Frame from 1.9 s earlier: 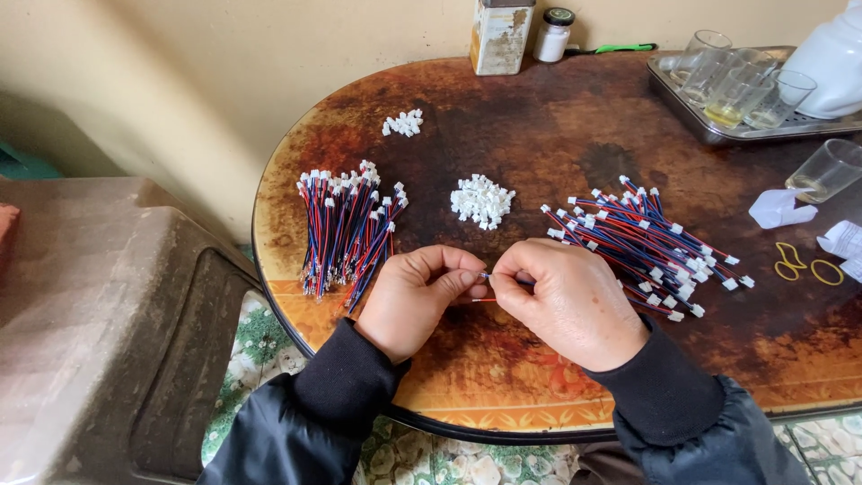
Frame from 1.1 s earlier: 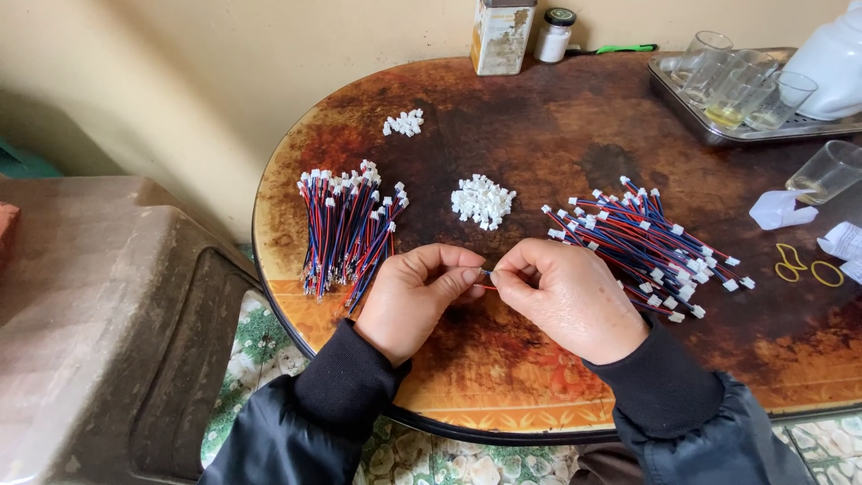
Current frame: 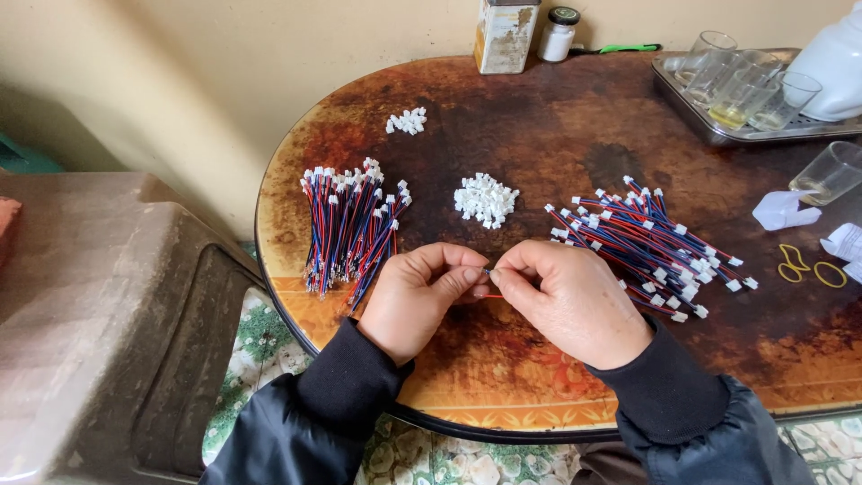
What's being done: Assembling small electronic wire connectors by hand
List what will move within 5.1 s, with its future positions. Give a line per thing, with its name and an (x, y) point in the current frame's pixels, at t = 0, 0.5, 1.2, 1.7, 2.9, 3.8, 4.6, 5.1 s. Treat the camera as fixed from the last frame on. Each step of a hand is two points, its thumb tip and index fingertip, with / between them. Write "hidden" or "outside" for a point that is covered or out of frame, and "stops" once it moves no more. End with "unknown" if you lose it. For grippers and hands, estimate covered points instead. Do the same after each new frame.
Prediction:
red and blue wire pair: (490, 282) (488, 278) (487, 284) (485, 284) (481, 291) (473, 272) (480, 266) (480, 267)
small white connector housing: (483, 272) (482, 267) (483, 272) (481, 270) hidden (467, 264) stops
left hand: (480, 267)/(486, 266) (475, 261)/(482, 256) (479, 265)/(484, 264) (477, 265)/(482, 264) (478, 266)/(483, 269) (462, 257)/(468, 263) (459, 259)/(462, 248) (463, 259)/(464, 249)
right hand: (497, 273)/(498, 280) (499, 272)/(496, 279) (494, 272)/(496, 279) (497, 274)/(496, 281) (488, 274)/(489, 281) (481, 271)/(478, 282) (495, 263)/(500, 277) (494, 266)/(503, 280)

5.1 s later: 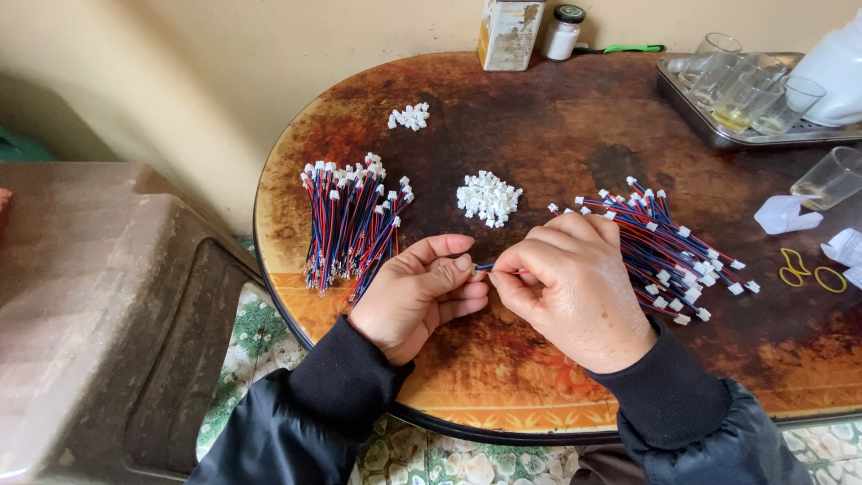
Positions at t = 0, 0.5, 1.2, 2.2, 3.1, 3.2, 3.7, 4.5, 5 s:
red and blue wire pair: hidden hidden hidden hidden (511, 251) (515, 248) (483, 283) stops
left hand: (467, 259)/(468, 249) (468, 261)/(469, 248) (471, 260)/(469, 246) (404, 231)/(396, 229) (460, 269)/(465, 272) (450, 265)/(457, 270) (472, 280)/(477, 283) (471, 267)/(471, 274) (473, 270)/(474, 279)
right hand: (500, 268)/(509, 282) (501, 265)/(510, 280) (492, 273)/(496, 275) (548, 232)/(545, 234) (560, 231)/(554, 231) (574, 226)/(570, 224) (491, 279)/(486, 279) (504, 275)/(500, 284) (497, 280)/(491, 282)

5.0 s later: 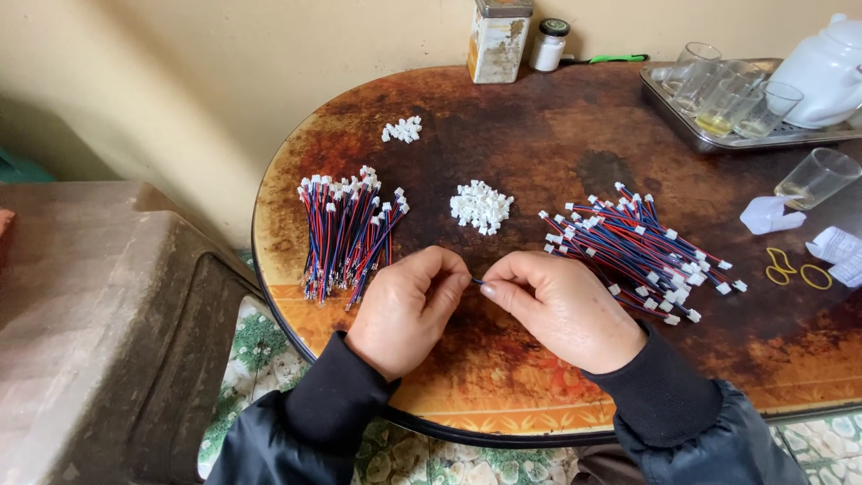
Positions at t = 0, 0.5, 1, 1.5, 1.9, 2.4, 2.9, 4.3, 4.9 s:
red and blue wire pair: (477, 282) (524, 288) (536, 283) (524, 282) (529, 280) (528, 279) (522, 278) (483, 293) (483, 294)
left hand: (465, 273)/(467, 282) (475, 236)/(481, 232) (484, 246)/(483, 239) (481, 247)/(477, 239) (487, 240)/(486, 233) (495, 249)/(484, 234) (476, 241)/(479, 236) (457, 277)/(467, 270) (457, 278)/(468, 271)
right hand: (490, 282)/(484, 285) (534, 279)/(530, 287) (547, 274)/(541, 282) (536, 274)/(532, 280) (538, 271)/(534, 278) (538, 271)/(532, 276) (532, 270)/(527, 277) (492, 287)/(490, 297) (489, 287)/(493, 302)

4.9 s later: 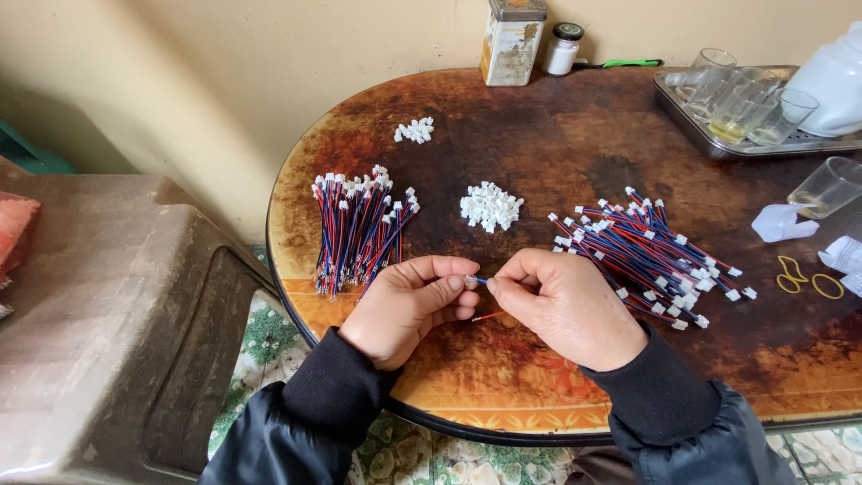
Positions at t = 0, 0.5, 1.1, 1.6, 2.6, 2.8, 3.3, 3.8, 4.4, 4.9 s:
right hand: (495, 288)/(499, 303) (496, 285)/(497, 303) (498, 283)/(498, 295) (498, 281)/(492, 291) (492, 277)/(491, 286) stops

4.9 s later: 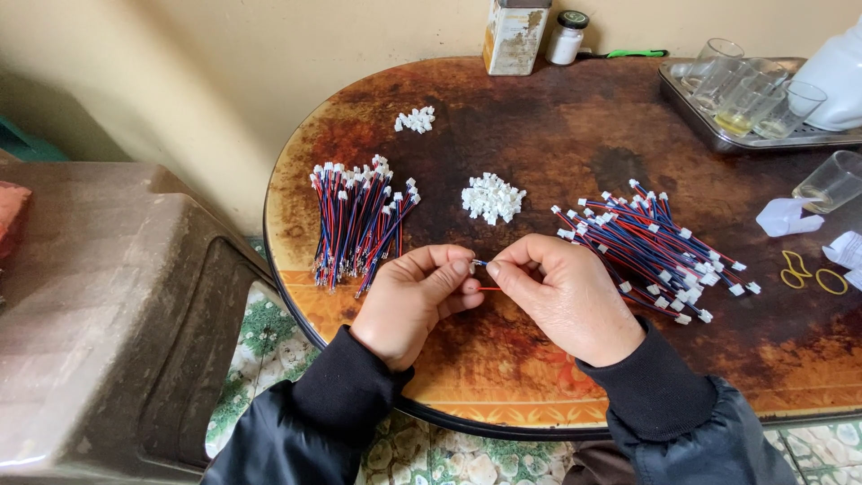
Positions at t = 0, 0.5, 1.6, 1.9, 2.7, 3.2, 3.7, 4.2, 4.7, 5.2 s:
red and blue wire pair: (486, 276) (486, 278) (488, 289) (486, 297) (483, 286) (473, 273) stops

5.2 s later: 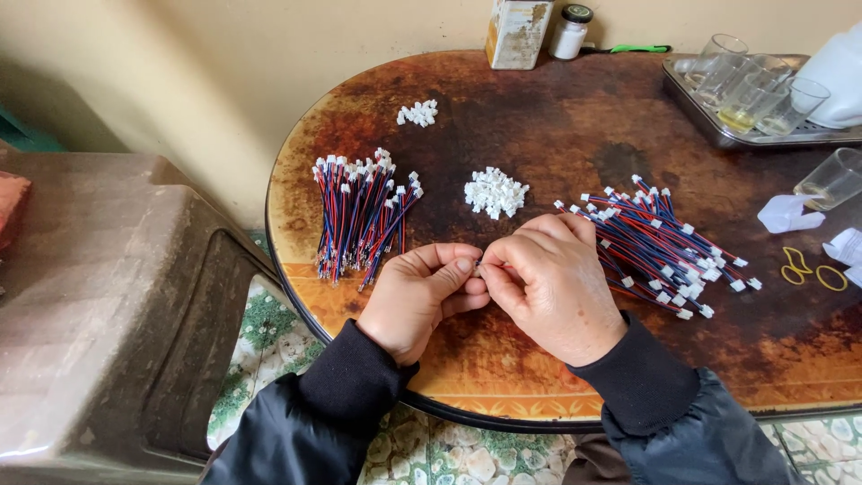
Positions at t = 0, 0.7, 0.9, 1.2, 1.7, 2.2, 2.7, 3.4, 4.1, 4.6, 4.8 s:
red and blue wire pair: hidden hidden hidden (407, 214) (447, 215) (497, 258) (496, 267) (477, 282) (484, 272) stops
left hand: (470, 259)/(478, 257) (370, 212)/(376, 199) (405, 240)/(388, 227) (406, 253)/(390, 236) (409, 266)/(374, 194) (484, 267)/(498, 271) (497, 281)/(503, 286) (469, 278)/(475, 282) (468, 267)/(468, 270) (474, 267)/(476, 274) (472, 271)/(478, 277)
right hand: (484, 261)/(491, 265) (539, 215)/(538, 208) (431, 192)/(426, 183) (425, 200)/(423, 194) (500, 195)/(492, 187) (501, 267)/(497, 262) (499, 274)/(494, 255) (488, 283)/(483, 282) (503, 276)/(494, 287) (502, 275)/(489, 276) (494, 277)/(488, 281)

